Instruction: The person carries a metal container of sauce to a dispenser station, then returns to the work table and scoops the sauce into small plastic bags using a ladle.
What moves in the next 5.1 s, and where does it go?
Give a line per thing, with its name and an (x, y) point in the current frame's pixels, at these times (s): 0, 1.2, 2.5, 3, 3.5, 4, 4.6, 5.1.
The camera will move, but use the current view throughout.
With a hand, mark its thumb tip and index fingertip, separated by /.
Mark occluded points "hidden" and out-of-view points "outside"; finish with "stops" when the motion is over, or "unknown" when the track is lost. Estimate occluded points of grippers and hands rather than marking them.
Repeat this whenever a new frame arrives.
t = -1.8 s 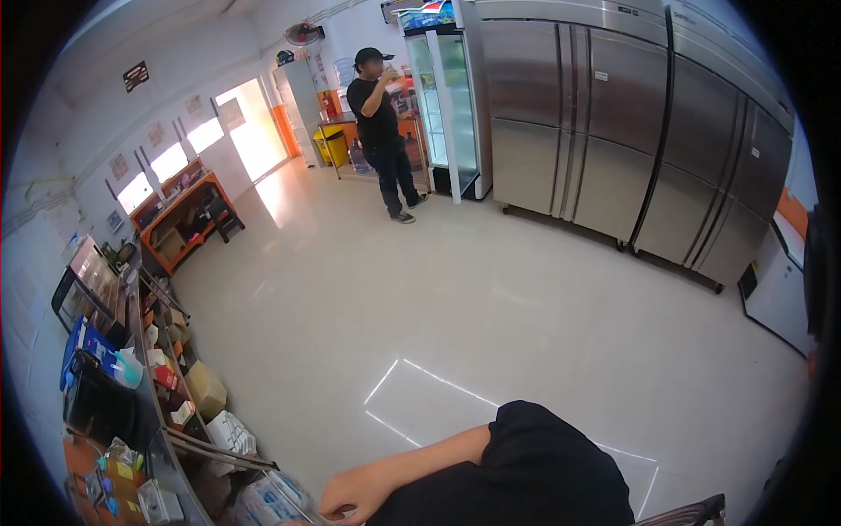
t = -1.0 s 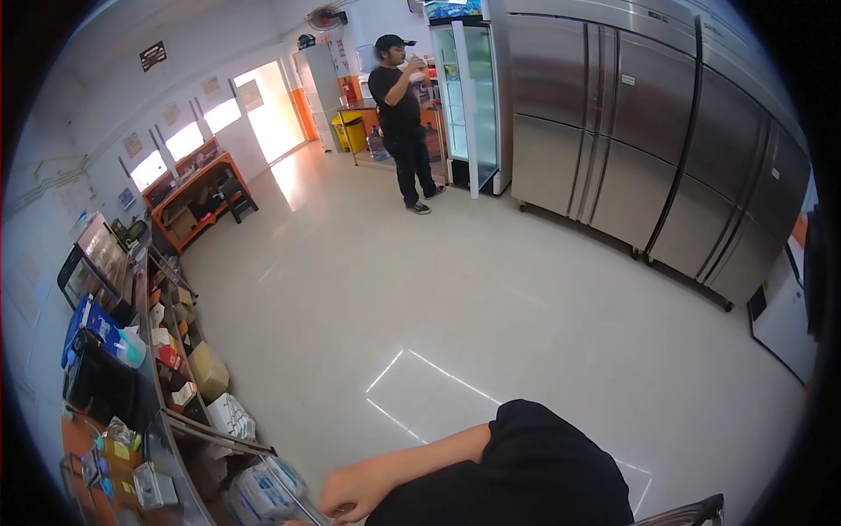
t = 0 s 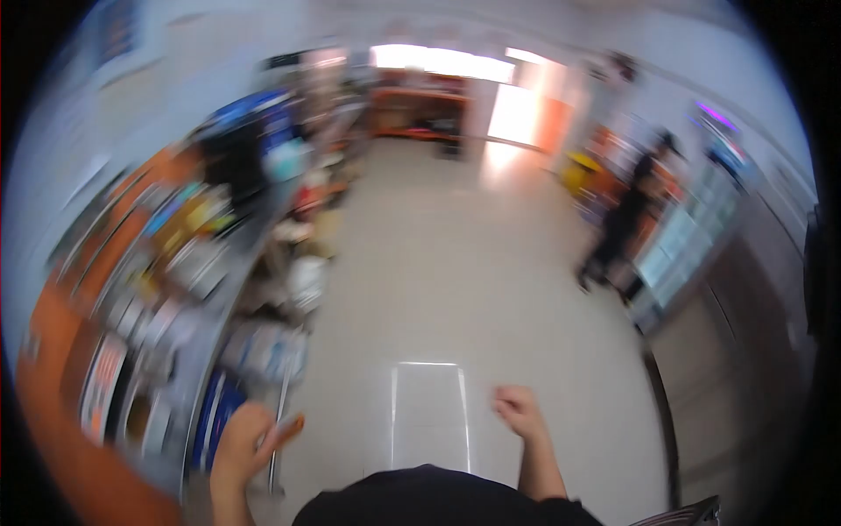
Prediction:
small plastic bag of sauce: (290, 427) (97, 410) stops
small clear plastic bag: hidden hidden (181, 342) (189, 349) (186, 355) stops
left hand: (277, 429)/(271, 427) (94, 423)/(89, 411) (172, 358)/(176, 333) (176, 349)/(182, 355) (177, 348)/(180, 355) (186, 359)/(181, 355) (182, 364)/(176, 363) (192, 383)/(186, 332)
right hand: (490, 403)/(497, 407) (192, 387)/(193, 386) (192, 339)/(188, 342) (204, 343)/(195, 342) (204, 328)/(202, 322) (178, 354)/(183, 359) (200, 365)/(207, 363) (192, 359)/(200, 363)

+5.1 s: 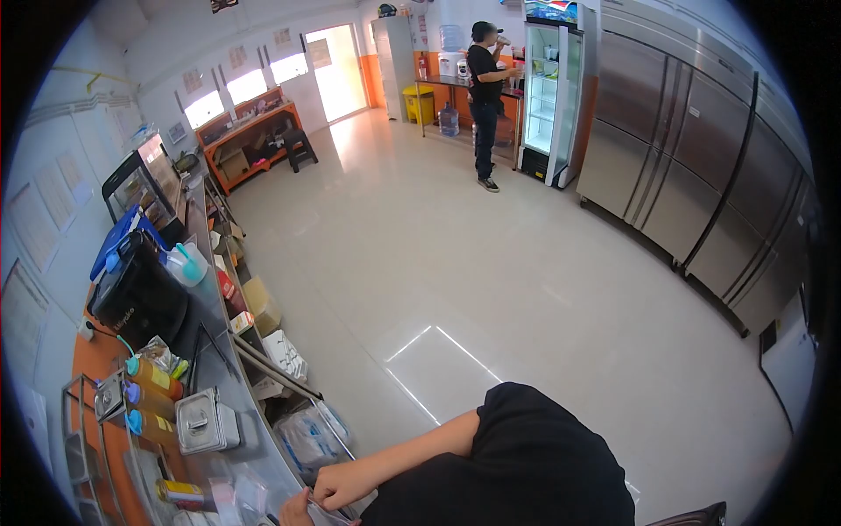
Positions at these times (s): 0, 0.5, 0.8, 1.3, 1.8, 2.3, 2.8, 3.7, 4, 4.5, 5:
small clear plastic bag: (322, 513) (318, 515) (314, 508) (306, 508) (300, 515) (305, 515) (306, 511) outside outside outside outside
left hand: (358, 523)/(304, 491) (311, 508)/(293, 490) (337, 511)/(300, 488) (314, 514)/(303, 501) (304, 521)/(297, 509) (307, 521)/(304, 511) (308, 511)/(305, 506) outside outside outside outside
right hand: (329, 506)/(336, 501) (328, 512)/(319, 506) (329, 507)/(323, 505) (329, 508)/(324, 506) (327, 522)/(319, 518) (328, 521)/(322, 518) (325, 514)/(321, 508) outside outside outside outside

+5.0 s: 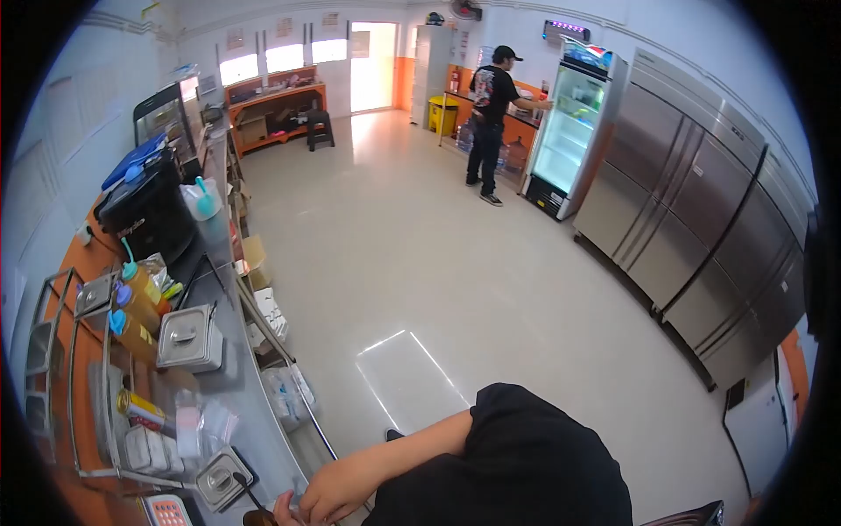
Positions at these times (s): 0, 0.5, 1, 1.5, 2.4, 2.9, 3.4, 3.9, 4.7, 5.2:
small clear plastic bag: (297, 506) outside outside outside outside outside outside outside outside outside
black ladle: (250, 494) (250, 494) (250, 494) outside (278, 509) (282, 504) (266, 501) (236, 512) outside outside
left hand: (319, 512)/(285, 498) outside/(278, 525) outside outside outside outside outside outside outside outside
right hand: (336, 523)/(322, 520) outside/(298, 525) (255, 487)/(242, 471) (261, 514)/(256, 517) (264, 469)/(263, 478) (268, 468)/(266, 475) (259, 464)/(257, 472) (231, 473)/(227, 481) outside outside

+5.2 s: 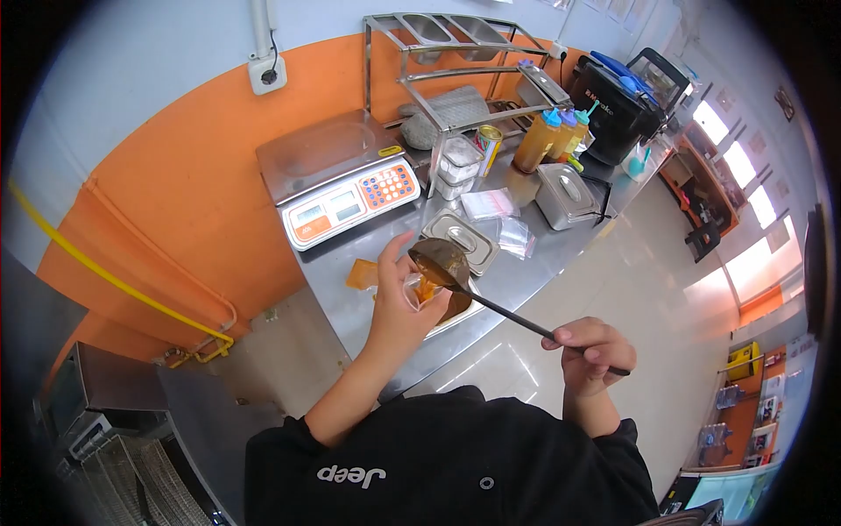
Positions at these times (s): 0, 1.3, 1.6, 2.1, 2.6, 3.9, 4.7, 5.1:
small clear plastic bag: (422, 289) (356, 302) (409, 343) (478, 357) (561, 369) (583, 383) (481, 386) (473, 386)
black ladle: (499, 309) (474, 305) (462, 283) stops
left hand: (447, 290)/(410, 230) (374, 295)/(367, 243) (470, 327)/(453, 253) (528, 367)/(533, 347) (631, 390)/(634, 387) (657, 397)/(660, 394) (525, 391)/(525, 385) (511, 394)/(511, 390)
right hand: (602, 364)/(590, 347) (530, 297)/(525, 287) (518, 323)/(526, 299) (571, 369)/(574, 372) (635, 395)/(638, 389) (645, 410)/(649, 410) (557, 410)/(565, 406) (545, 415)/(556, 411)

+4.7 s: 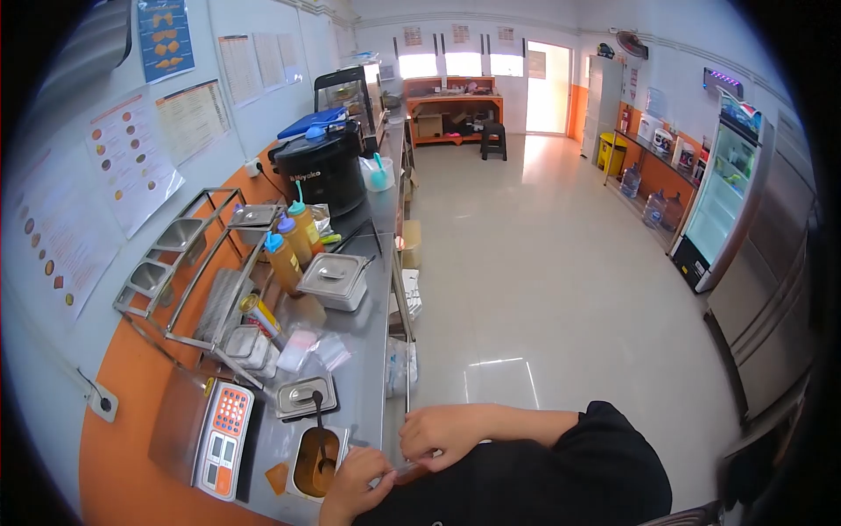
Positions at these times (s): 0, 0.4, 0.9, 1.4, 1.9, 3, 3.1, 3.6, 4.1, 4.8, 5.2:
small clear plastic bag: (407, 472) (401, 478) (404, 490) (275, 476) (275, 476) hidden hidden hidden hidden hidden hidden
empty clear plastic bag: hidden hidden hidden hidden hidden (306, 336) (348, 296) (551, 297) (561, 295) (522, 350) (546, 378)
left hand: (393, 474)/(388, 471) (384, 486)/(379, 485) (374, 498)/(368, 497) (233, 499)/(232, 501) (256, 412)/(253, 410) (313, 344)/(308, 347) (350, 302)/(348, 310) (542, 294)/(544, 305) (533, 345)/(534, 356) (516, 340)/(513, 333) (541, 374)/(544, 362)
right hand: (428, 463)/(432, 454) (419, 477)/(426, 466) (405, 491)/(406, 481) (457, 391)/(473, 389) (489, 371)/(503, 375) (666, 283)/(665, 293) (658, 276)/(656, 285) (561, 292)/(549, 281) (569, 294)/(557, 286) (540, 340)/(538, 344) (546, 411)/(555, 417)

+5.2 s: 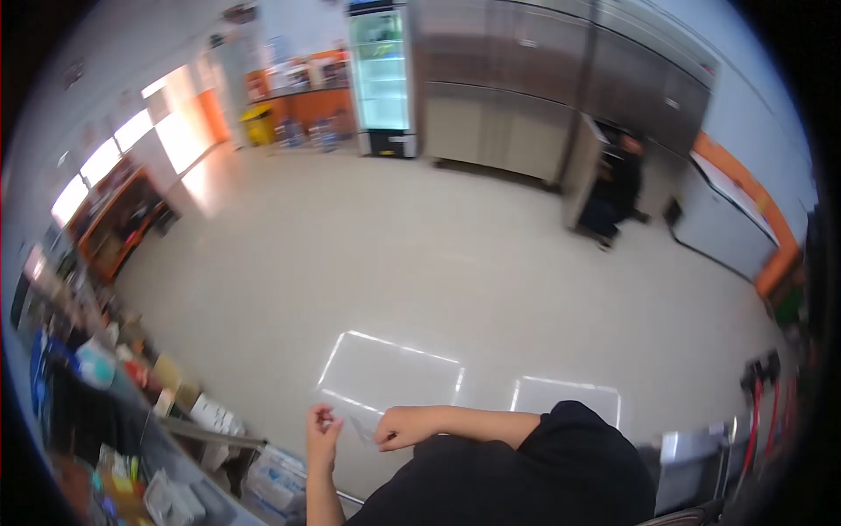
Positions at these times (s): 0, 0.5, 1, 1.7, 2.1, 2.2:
empty clear plastic bag: (350, 421) (431, 426) (497, 388) (505, 391) (501, 407) (498, 410)
left hand: (343, 419)/(333, 406) (434, 422)/(428, 428) (507, 388)/(498, 390) (509, 393)/(505, 399) (504, 405)/(500, 408) (503, 412)/(498, 413)
right hand: (383, 447)/(396, 437) (438, 433)/(447, 432) (509, 385)/(507, 388) (508, 391)/(505, 387) (502, 406)/(502, 402) (499, 411)/(498, 409)

